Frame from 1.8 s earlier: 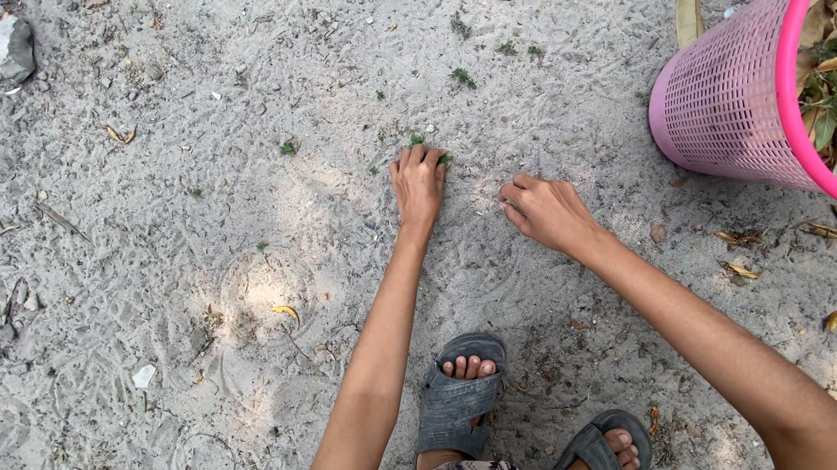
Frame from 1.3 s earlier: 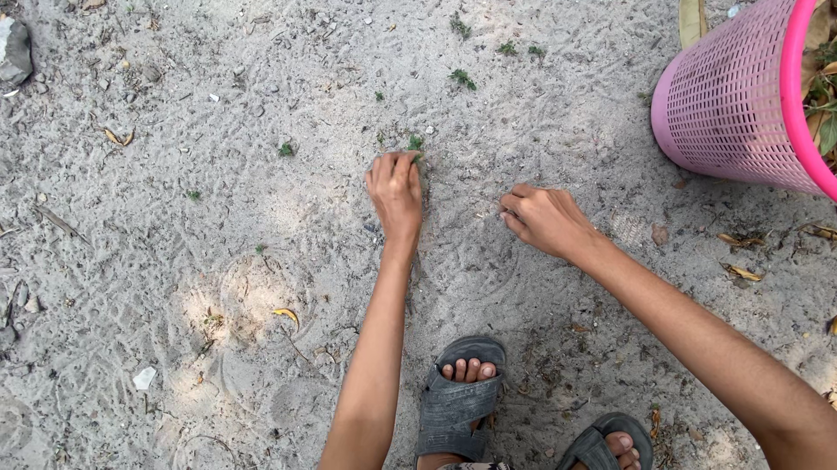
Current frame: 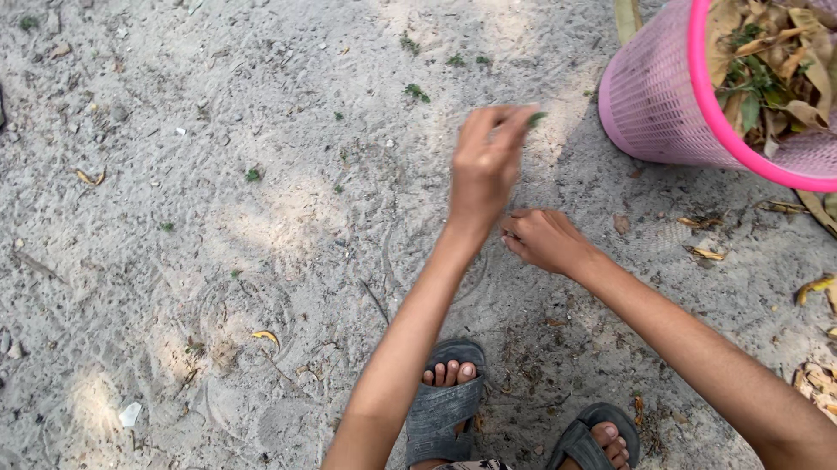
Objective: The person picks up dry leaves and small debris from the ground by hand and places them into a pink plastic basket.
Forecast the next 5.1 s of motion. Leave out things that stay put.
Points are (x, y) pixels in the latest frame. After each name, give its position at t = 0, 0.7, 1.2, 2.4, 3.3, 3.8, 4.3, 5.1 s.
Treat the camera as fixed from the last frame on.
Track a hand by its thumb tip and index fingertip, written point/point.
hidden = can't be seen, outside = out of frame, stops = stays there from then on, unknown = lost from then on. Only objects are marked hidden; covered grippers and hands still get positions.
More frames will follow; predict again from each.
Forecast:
small green sprig: (416, 93) (416, 93) (416, 93) (416, 93) (416, 93) (409, 117) (403, 112) hidden
left hand: (529, 130)/(534, 111) (462, 178)/(450, 180) (334, 196)/(318, 186) (281, 158)/(274, 155) (396, 132)/(393, 121) (384, 125)/(395, 111) (385, 125)/(390, 113) outside
right hand: (509, 237)/(511, 231) (511, 237)/(513, 232) (460, 253)/(461, 247) (470, 264)/(468, 259) (465, 266)/(462, 260) (449, 259)/(448, 254) (460, 261)/(458, 255) (619, 280)/(620, 268)

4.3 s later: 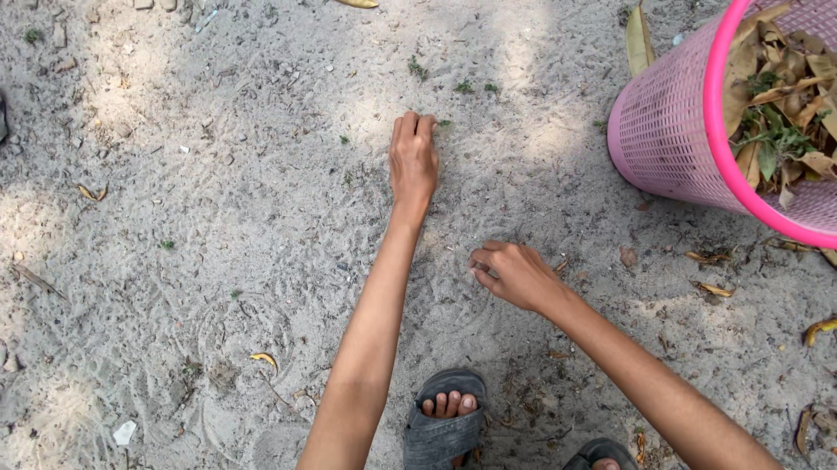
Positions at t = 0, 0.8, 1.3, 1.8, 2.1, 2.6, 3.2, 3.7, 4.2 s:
small green sprig: (417, 68) (417, 68) (417, 68) (417, 68) (417, 68) (476, 105) hidden hidden (406, 101)
small green sprig: (463, 87) (463, 87) (463, 87) (463, 87) (463, 87) (463, 87) (500, 139) hidden hidden
left hand: (423, 134)/(429, 123) outside (648, 219)/(666, 211) (585, 185)/(576, 172) (543, 151)/(551, 140) (479, 118)/(476, 102) (442, 92)/(442, 86) (431, 81)/(429, 79) (410, 103)/(418, 103)
right hand: (479, 274)/(478, 267) (637, 314)/(640, 303) (654, 296)/(650, 283) (687, 277)/(685, 262) (659, 248)/(655, 229) (534, 176)/(536, 167) (490, 123)/(502, 110) (507, 142)/(505, 128) (552, 130)/(554, 120)

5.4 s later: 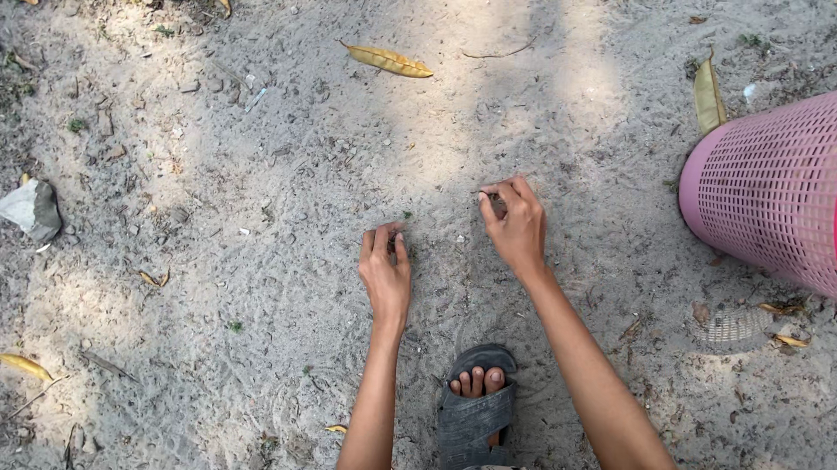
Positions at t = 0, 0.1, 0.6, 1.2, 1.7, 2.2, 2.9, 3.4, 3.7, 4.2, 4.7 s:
pink plastic basket: (768, 189) (768, 189) (768, 189) (768, 189) (768, 189) (768, 189) outside outside (833, 165) outside outside
left hand: (396, 239)/(395, 225) (401, 237)/(405, 223) (427, 215)/(431, 199) (408, 248)/(408, 235) (413, 254)/(412, 242) (622, 240)/(649, 218) outside (634, 269)/(621, 258) (626, 293)/(624, 282) (693, 322)/(705, 312) (692, 297)/(689, 294)
right hand: (485, 197)/(487, 190) (479, 206)/(483, 200) (468, 237)/(470, 229) (435, 243)/(446, 231) (458, 250)/(459, 245) (708, 227)/(717, 212) (805, 354)/outside outside (716, 253)/(726, 229) (798, 267)/(828, 213) outside

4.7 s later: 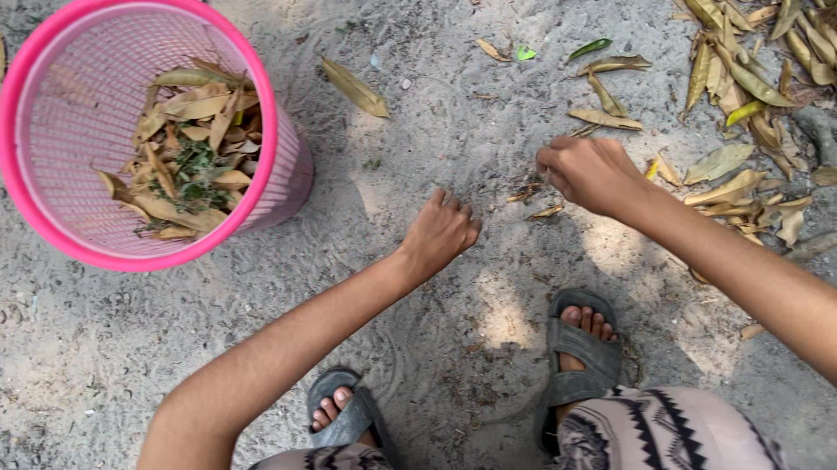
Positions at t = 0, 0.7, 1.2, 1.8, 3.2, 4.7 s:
pink plastic basket: (150, 134) (150, 134) (150, 134) (150, 134) (150, 134) (244, 163)
long leaf with pale and dark green sides: (353, 87) (353, 87) (388, 87) (413, 86) (393, 166) (393, 166)
crumpled brown leaf scrap: (524, 193) (502, 207) hidden hidden hidden hidden
left hand: (462, 229)/(463, 226) (462, 179)/(464, 174) (430, 153)/(423, 143) (454, 159)/(444, 151) (440, 205)/(432, 203) (474, 204)/(466, 194)
right hand: (550, 172)/(546, 167) (517, 201)/(511, 199) (347, 38)/(342, 28) (437, 119)/(435, 100) (420, 158)/(421, 150) (365, 162)/(348, 146)

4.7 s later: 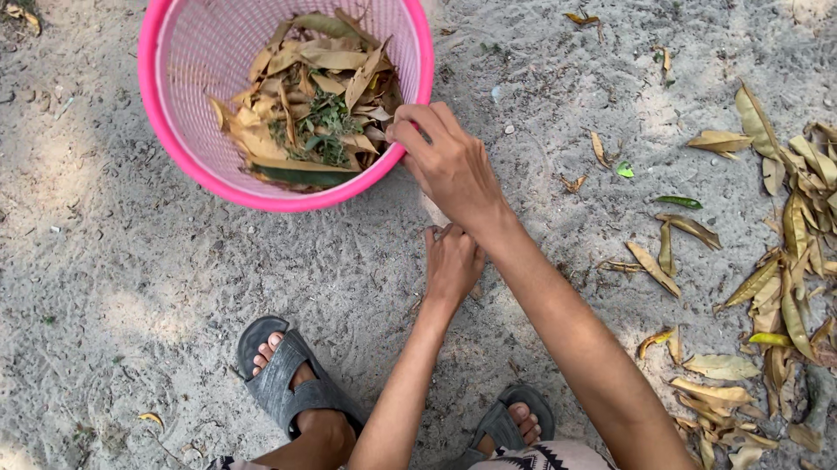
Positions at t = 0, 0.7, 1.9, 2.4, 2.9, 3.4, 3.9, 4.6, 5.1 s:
pink plastic basket: (286, 94) (423, 85) (414, 84) stops
small orange-tan dry leaf: (569, 318) (569, 318) (569, 318) (569, 318) (569, 318) (569, 318) (546, 287) (567, 267) hidden
long tan dry leaf: (653, 268) (653, 268) (672, 213) (479, 105) stops
left hand: (483, 246)/(480, 233) (543, 258)/(547, 245) (545, 266)/(551, 258) (530, 273)/(543, 254) (531, 289)/(532, 284) (512, 263)/(516, 252) (515, 270)/(518, 260) (539, 243)/(545, 229) (541, 255)/(544, 240)
right hand: (403, 157)/(394, 135) (518, 178)/(517, 157) (649, 195)/(666, 185) (536, 114)/(522, 58) (601, 245)/(610, 229) (548, 272)/(549, 266) (566, 176)/(571, 163) (550, 250)/(553, 229) (539, 84)/(535, 64)

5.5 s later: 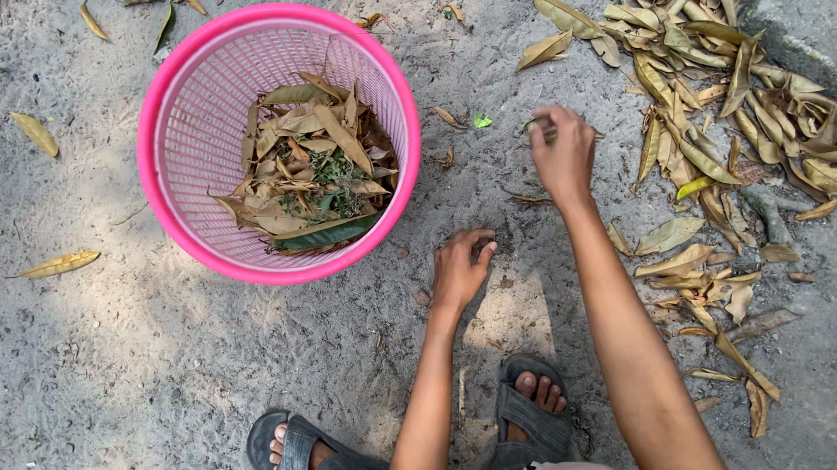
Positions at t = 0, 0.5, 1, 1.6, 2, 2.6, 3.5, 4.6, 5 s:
olive-brown dry leaf: (548, 176) (539, 183) (427, 60) (317, 222) stops
thin curled dry leaf: (530, 198) (530, 198) (530, 198) (530, 198) (531, 204) (523, 186) (333, 186) stops
left hand: (494, 246)/(490, 231) (504, 248)/(502, 234) (492, 241)/(491, 230) (488, 242)/(489, 230) (493, 245)/(493, 233) (493, 244)/(494, 234) (481, 249)/(481, 238) (478, 253)/(478, 242) (487, 257)/(487, 246)
right hand: (534, 125)/(534, 114) (553, 190)/(554, 183) (455, 79)/(452, 70) (527, 168)/(524, 157) (544, 214)/(543, 206) (535, 189)/(535, 184) (447, 59)/(448, 63) (415, 48)/(412, 39) (430, 85)/(423, 79)

